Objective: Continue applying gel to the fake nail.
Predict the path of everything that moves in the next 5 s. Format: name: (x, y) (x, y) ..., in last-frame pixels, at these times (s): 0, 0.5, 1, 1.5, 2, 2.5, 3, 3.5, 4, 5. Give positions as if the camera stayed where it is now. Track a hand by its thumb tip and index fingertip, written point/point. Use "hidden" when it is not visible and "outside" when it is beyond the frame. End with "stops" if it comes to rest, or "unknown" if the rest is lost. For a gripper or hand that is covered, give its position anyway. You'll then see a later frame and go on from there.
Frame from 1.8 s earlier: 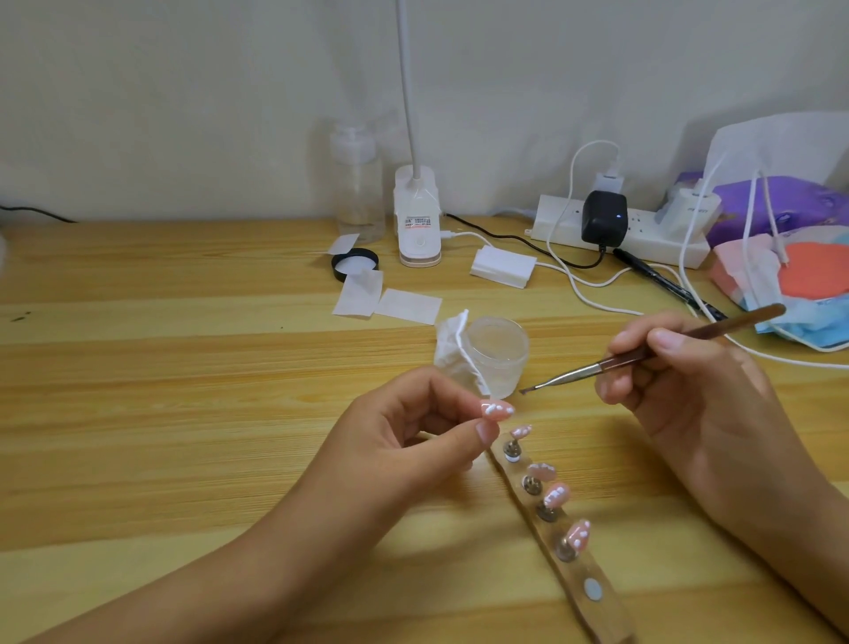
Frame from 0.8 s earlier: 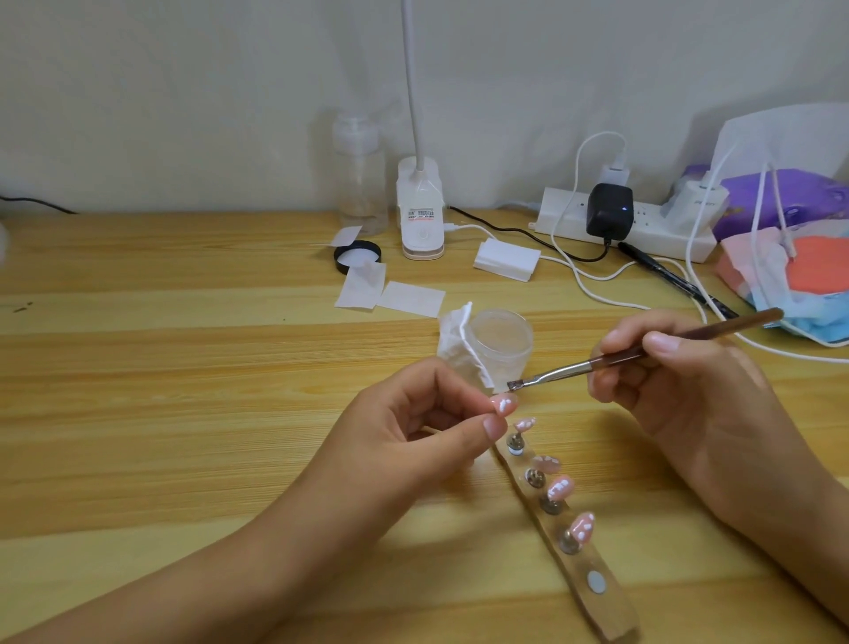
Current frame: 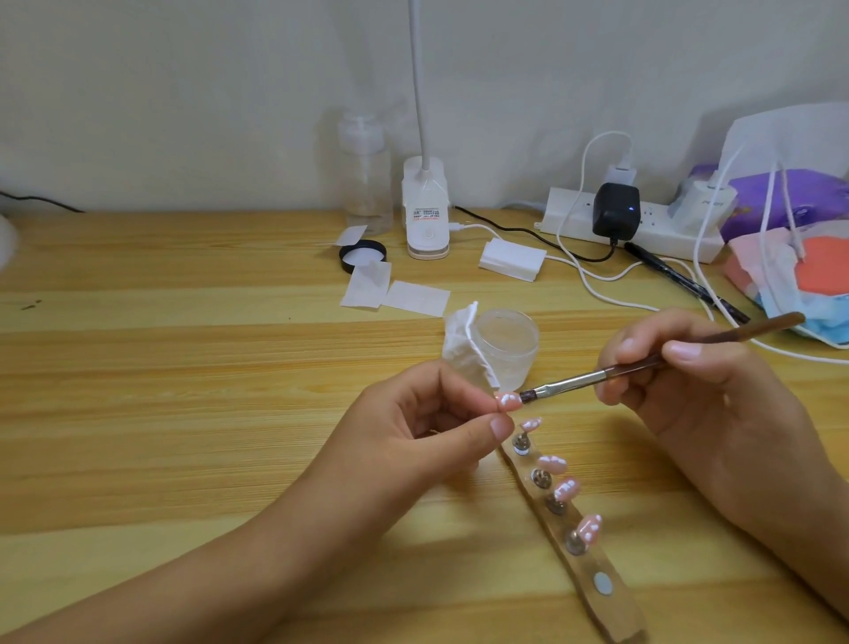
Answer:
brown-handled nail brush: (661, 359) (667, 340) (639, 336) (636, 351) (636, 356) (654, 348) (672, 336) (668, 334) (649, 357) (655, 319)
large pink fake nail on metal stand: (509, 401) (510, 401) (506, 407) (515, 427) (515, 425) (516, 412) (516, 410) (508, 409) (515, 420) (520, 408)
left hand: (521, 441)/(508, 426) (523, 434)/(514, 419) (518, 421)/(513, 416) (509, 439)/(517, 431) (509, 440)/(516, 432) (517, 438)/(518, 423) (517, 437)/(519, 422) (519, 432)/(516, 419) (511, 442)/(518, 430) (518, 445)/(522, 418)
right hand: (659, 355)/(635, 372) (644, 340)/(621, 328) (647, 323)/(616, 319) (628, 340)/(616, 348) (639, 345)/(618, 354) (649, 340)/(637, 353) (662, 326)/(656, 332) (658, 326)/(648, 332) (640, 352)/(630, 358) (643, 349)/(635, 326)

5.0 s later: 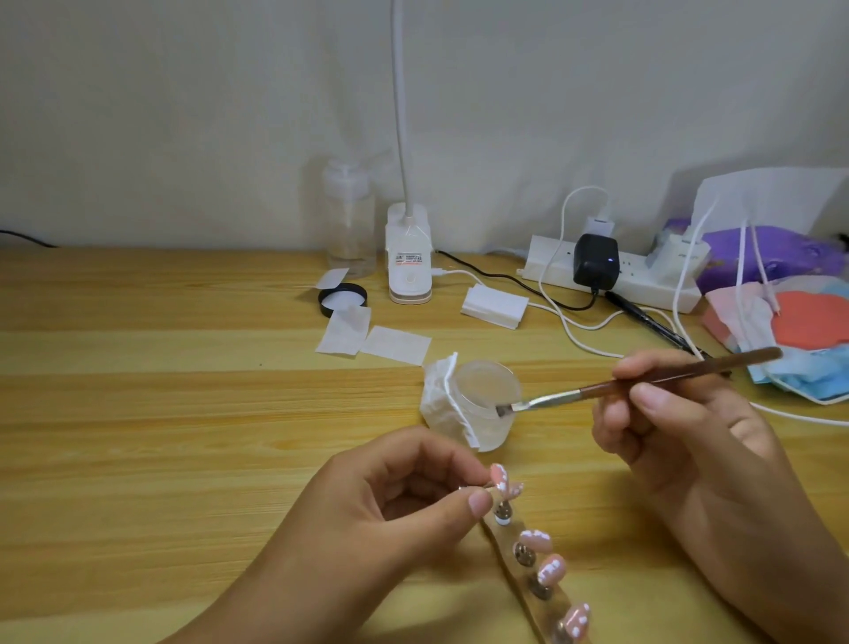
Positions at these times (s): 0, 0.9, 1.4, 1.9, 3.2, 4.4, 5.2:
brown-handled nail brush: (638, 382) (625, 407) (616, 419) (626, 416) (631, 436) (633, 415) (655, 414)
large pink fake nail on metal stand: (499, 479) (504, 506) (503, 503) (501, 502) (502, 505) (499, 499) (497, 478)
left hand: (495, 526)/(501, 489) (497, 553)/(498, 519) (500, 556)/(497, 521) (498, 548)/(498, 516) (501, 530)/(505, 516) (495, 537)/(501, 516) (496, 509)/(506, 495)
right hand: (627, 415)/(618, 389) (656, 421)/(612, 403) (637, 430)/(601, 417) (651, 429)/(610, 412) (634, 449)/(614, 439) (611, 433)/(604, 421) (648, 433)/(626, 419)

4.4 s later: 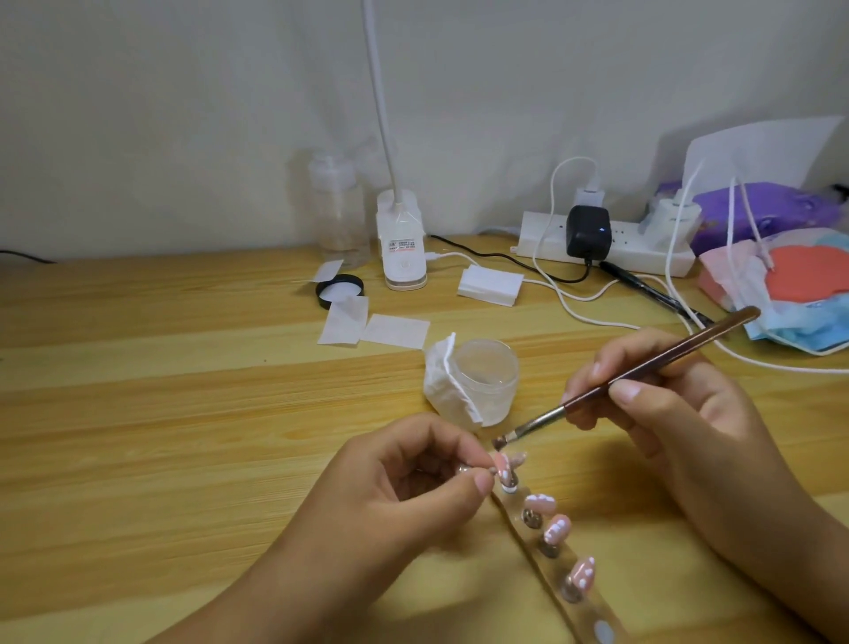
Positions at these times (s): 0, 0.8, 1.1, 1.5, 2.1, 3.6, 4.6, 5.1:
brown-handled nail brush: (626, 377) (647, 375) (634, 377) (652, 358) (652, 342) (658, 347) (506, 306) (636, 336)
large pink fake nail on metal stand: (501, 466) (499, 447) (492, 442) (490, 438) outside (628, 640) stops
small pink fake nail on metal stand: (516, 462) (516, 462) (516, 462) (516, 462) (516, 462) (517, 460) (491, 440) (492, 427)
left hand: (499, 500)/(504, 482) (500, 476)/(508, 462) (494, 478)/(501, 463) (493, 480)/(501, 450) (636, 625)/(610, 632) (523, 484)/(519, 452) (493, 471)/(498, 455) (490, 463)/(493, 435)
right hand: (606, 396)/(599, 385) (642, 393)/(619, 381) (627, 393)/(605, 382) (640, 379)/(632, 365) (635, 346)/(627, 333) (634, 352)/(615, 346) (482, 320)/(481, 327) (629, 347)/(599, 333)

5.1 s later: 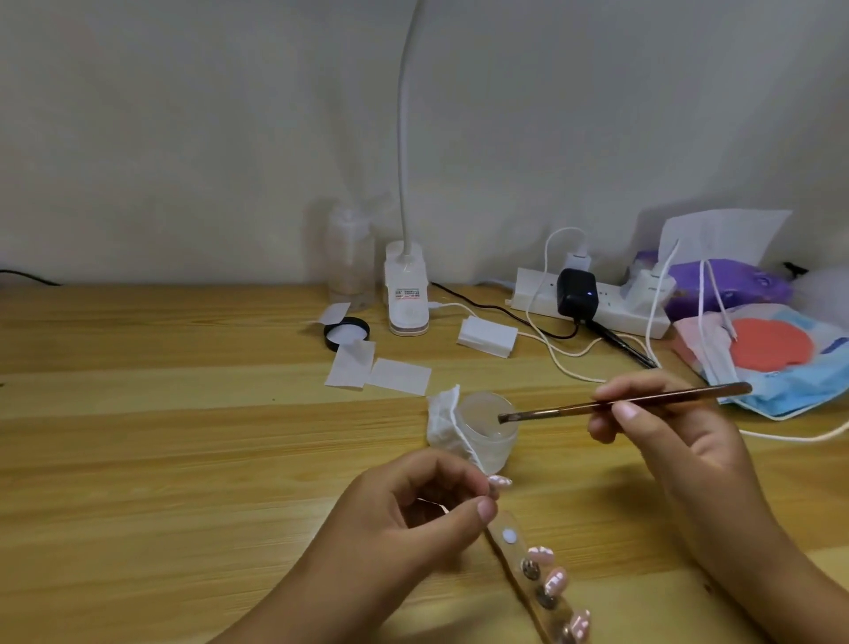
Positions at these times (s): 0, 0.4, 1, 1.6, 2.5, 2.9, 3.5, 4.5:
brown-handled nail brush: (625, 404) (631, 402) (637, 411) (647, 414) (607, 442) (621, 431) (622, 435) (610, 440)
small pink fake nail on metal stand: (499, 482) (497, 479) (500, 483) (502, 487) (502, 502) (503, 498) (504, 497) (495, 492)
left hand: (498, 517)/(499, 489) (495, 517)/(497, 495) (503, 520)/(499, 497) (504, 519)/(500, 499) (502, 527)/(500, 514) (499, 525)/(493, 506) (500, 525)/(493, 510) (499, 525)/(498, 514)
right hand: (619, 413)/(592, 398) (617, 400)/(609, 397) (629, 407)/(610, 397) (643, 408)/(631, 410) (606, 422)/(601, 440) (620, 411)/(614, 431) (620, 413)/(617, 431) (608, 421)/(606, 440)

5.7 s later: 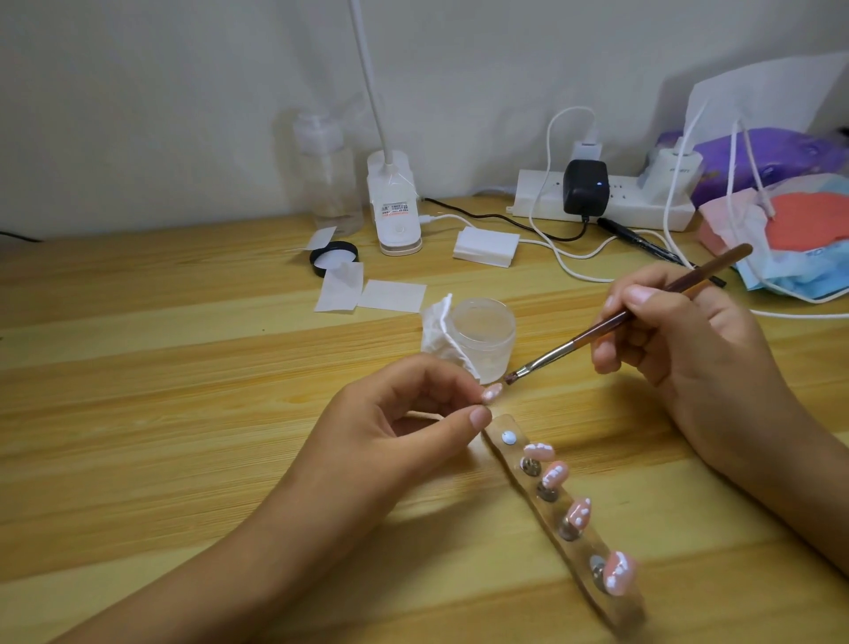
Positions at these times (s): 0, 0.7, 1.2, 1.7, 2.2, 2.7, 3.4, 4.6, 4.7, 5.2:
brown-handled nail brush: (629, 315) (628, 305) (633, 303) (688, 261) (501, 250) (599, 233) (644, 286) (602, 346) (605, 343) (609, 341)
small pink fake nail on metal stand: (492, 392) (519, 415) stops
medium pink fake nail on metal stand: (537, 453) (537, 453) (541, 451) (520, 428) (454, 380) (475, 377) (479, 378) (497, 399) stops
left hand: (488, 424)/(489, 410) (523, 431)/(521, 428) (547, 484)/(545, 453) (534, 460)/(521, 458) (476, 409)/(479, 385) (479, 405)/(484, 384) (487, 419)/(482, 397) (495, 431)/(491, 412) stops
right hand: (620, 293)/(617, 313) (618, 281)/(616, 302) (629, 277)/(618, 297) (701, 230)/(652, 256) (472, 249)/(473, 273) (589, 225)/(557, 246) (656, 274)/(611, 278) (609, 337)/(596, 342) (609, 329)/(597, 340) (623, 313)/(610, 340)

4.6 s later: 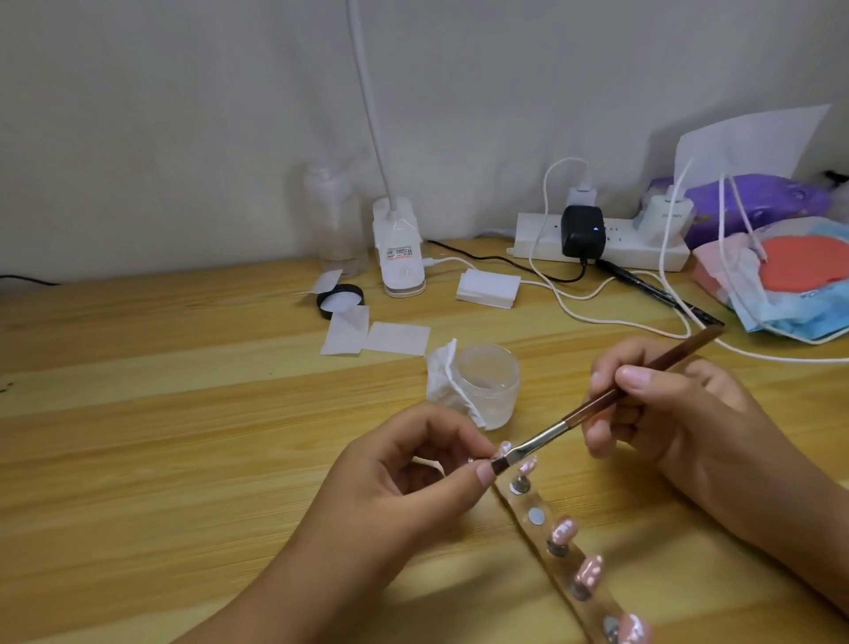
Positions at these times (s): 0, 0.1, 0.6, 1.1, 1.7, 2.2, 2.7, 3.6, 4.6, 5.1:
brown-handled nail brush: (606, 398) (609, 396) (613, 393) (645, 376) (636, 373) (638, 372) (632, 380) (625, 379) (644, 349) (646, 348)
medium pink fake nail on metal stand: (504, 453) (504, 453) (505, 454) (503, 452) (484, 444) (498, 451) (506, 460) (484, 439) (545, 500) (544, 500)
left hand: (504, 488)/(498, 465) (502, 487)/(498, 468) (505, 488)/(499, 467) (507, 484)/(499, 473) (503, 483)/(487, 472) (505, 484)/(495, 470) (502, 486)/(495, 474) (496, 475)/(479, 464) (554, 522)/(534, 488) (557, 562)/(565, 557)
right hand: (612, 389)/(600, 395) (612, 382)/(601, 393) (625, 365)/(614, 394) (648, 355)/(634, 379) (639, 352)/(617, 366) (645, 352)/(624, 376) (635, 355)/(615, 381) (616, 363)/(600, 378) (648, 333)/(619, 348) (652, 330)/(623, 344)

